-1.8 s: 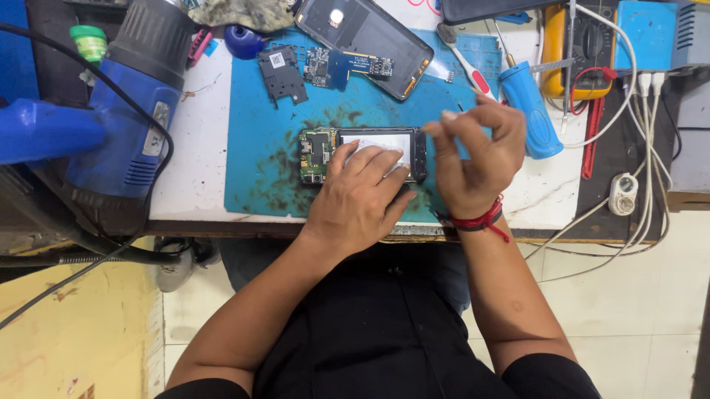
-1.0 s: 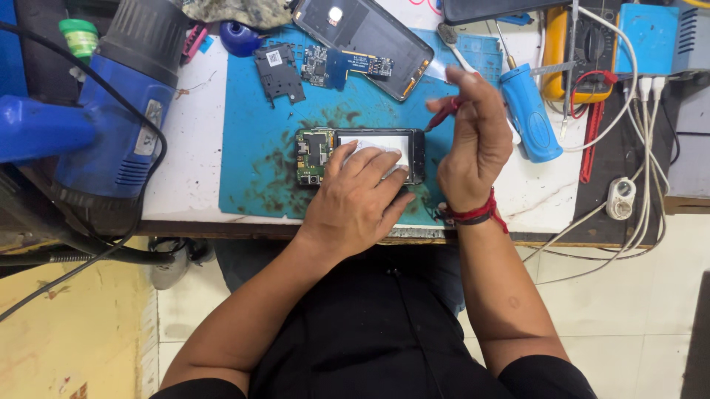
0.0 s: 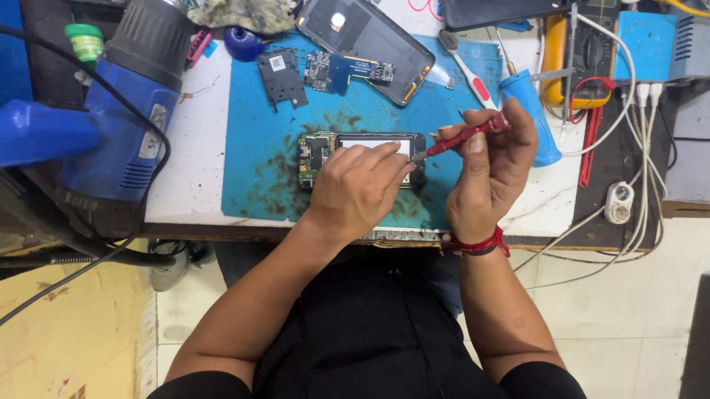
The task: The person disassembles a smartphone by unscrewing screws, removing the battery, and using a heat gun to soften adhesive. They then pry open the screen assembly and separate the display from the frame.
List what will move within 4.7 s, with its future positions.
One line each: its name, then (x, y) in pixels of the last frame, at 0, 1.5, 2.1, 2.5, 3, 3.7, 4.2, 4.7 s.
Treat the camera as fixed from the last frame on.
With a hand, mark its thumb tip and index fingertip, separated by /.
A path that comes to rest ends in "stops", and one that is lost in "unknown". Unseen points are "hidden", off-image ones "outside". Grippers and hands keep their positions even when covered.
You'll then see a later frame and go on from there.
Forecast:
red precision screwdriver: (460, 137) (451, 134) (457, 131) (470, 135) (455, 138) (435, 135) (440, 129) (446, 128)
right hand: (478, 139)/(511, 111) (464, 130)/(476, 104) (470, 130)/(502, 101) (485, 135)/(518, 116) (449, 137)/(478, 120) (444, 130)/(448, 112) (453, 129)/(456, 105) (446, 137)/(457, 112)

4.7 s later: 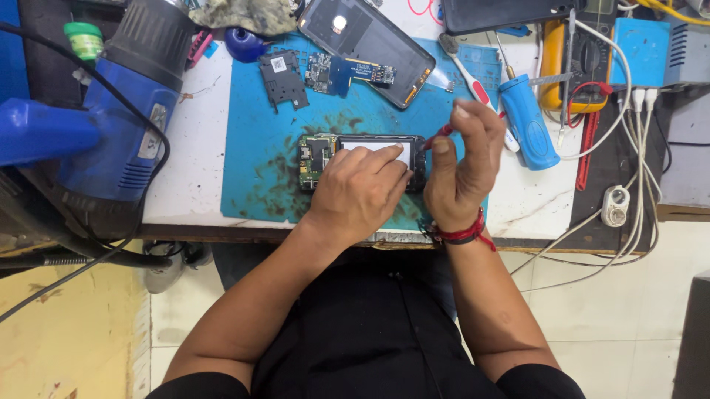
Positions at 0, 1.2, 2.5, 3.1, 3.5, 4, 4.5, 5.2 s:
red precision screwdriver: (446, 131) (458, 155) (444, 150) (446, 153) (473, 150) (453, 154) (425, 162) (436, 156)
right hand: (446, 139)/(457, 115) (472, 159)/(498, 141) (463, 143)/(471, 121) (460, 148)/(480, 122) (483, 152)/(520, 133) (464, 155)/(494, 135) (434, 156)/(440, 144) (457, 154)/(457, 135)

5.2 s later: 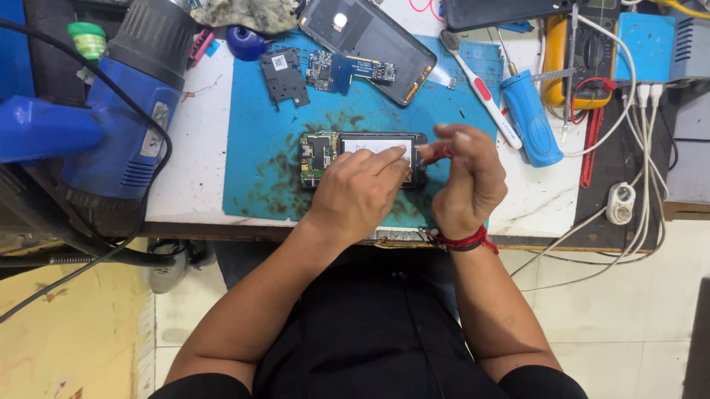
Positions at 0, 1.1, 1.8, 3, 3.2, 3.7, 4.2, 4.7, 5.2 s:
red precision screwdriver: (438, 154) (476, 153) (479, 161) (442, 159) (439, 165) (438, 166) (446, 155) (491, 154) (462, 135)
left hand: (404, 178)/(405, 164) (412, 182)/(413, 164) (410, 178)/(408, 167) (410, 173)/(404, 161) (411, 171)/(402, 162) (407, 168)/(401, 156) (408, 172)/(405, 157) (411, 167)/(407, 160) (389, 104)/(396, 68)
right hand: (460, 152)/(459, 133) (498, 155)/(529, 132) (493, 166)/(524, 148) (435, 167)/(457, 147) (440, 172)/(451, 151) (454, 164)/(456, 144) (446, 172)/(468, 139) (510, 160)/(550, 142) (460, 145)/(494, 122)

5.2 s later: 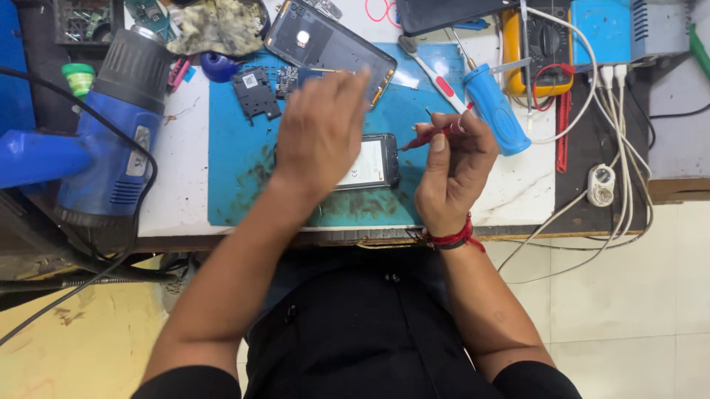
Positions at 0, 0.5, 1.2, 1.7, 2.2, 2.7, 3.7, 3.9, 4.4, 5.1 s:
red precision screwdriver: (437, 132) (436, 145) (423, 124) (437, 125) stops
flat red tool case: (564, 132) (564, 132) (564, 132) (564, 132) (564, 132) (564, 132) (491, 180) (473, 172) (493, 159) (456, 75)
left hand: (365, 110)/(366, 75) (395, 177)/(390, 153) (381, 165)/(368, 125) (391, 194)/(368, 136) (394, 190)/(368, 134) (393, 192)/(369, 136) (395, 202)/(375, 155) (399, 202)/(372, 159) (401, 203)/(375, 166) (396, 198)/(376, 168)
right hand: (437, 141)/(465, 116) (446, 149)/(475, 131) (418, 130)/(419, 109) (561, 121)/(574, 110) (562, 103)/(566, 83) (574, 149)/(596, 147) (471, 172)/(466, 159) (455, 163)/(451, 147) (500, 153)/(474, 151) (427, 165)/(420, 157)

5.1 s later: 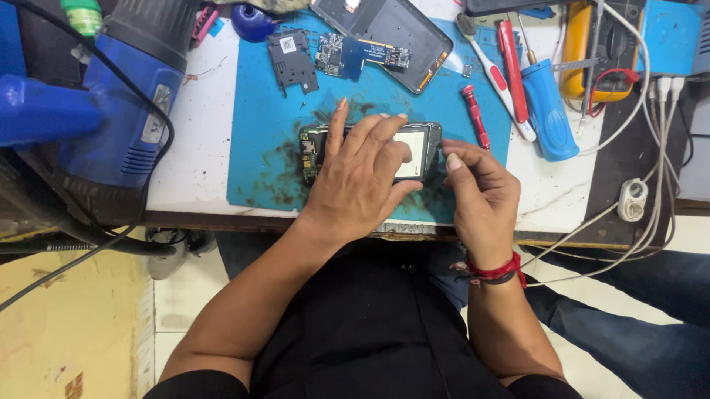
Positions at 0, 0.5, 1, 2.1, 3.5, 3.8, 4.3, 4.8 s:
red precision screwdriver: (477, 120) (477, 120) (477, 120) (477, 120) (471, 111) (465, 121) (448, 108) (454, 106)
left hand: (417, 190)/(401, 156) (418, 188)/(400, 155) (417, 188)/(404, 158) (415, 186)/(417, 146) (418, 191)/(422, 165) (419, 192)/(421, 166) (420, 191)/(423, 166) (421, 193)/(428, 161)
right hand: (453, 159)/(445, 149) (452, 161)/(444, 151) (458, 157)/(447, 154) (432, 153)/(447, 152) (462, 115)/(508, 91) (449, 116)/(482, 105) (462, 101)/(469, 74) (465, 104)/(471, 77)

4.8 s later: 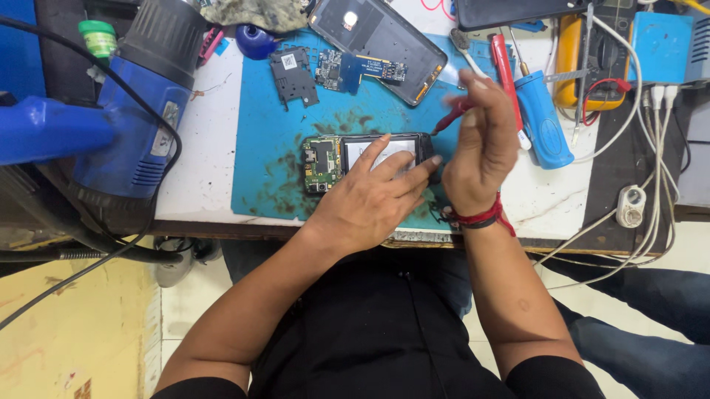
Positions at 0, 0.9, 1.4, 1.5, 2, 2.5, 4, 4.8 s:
red precision screwdriver: (450, 116) (498, 99) (469, 105) (469, 106) (483, 105) (458, 126) (455, 147) (454, 132)
black plastic phone end cover: (427, 155) (427, 155) (427, 155) (427, 155) (427, 155) hidden (361, 37) (361, 37)
left hand: (421, 201)/(427, 170) (415, 209)/(408, 178) (418, 193)/(400, 176) (425, 187)/(402, 174) (441, 175)/(428, 117) (415, 74)/(419, 12) (412, 179)/(405, 153) (409, 177)/(402, 154)
right hand: (462, 113)/(467, 88) (516, 97)/(554, 74) (475, 104)/(507, 78) (476, 103)/(506, 77) (496, 102)/(533, 76) (428, 145)/(447, 102) (436, 150)/(441, 142) (436, 142)/(442, 139)

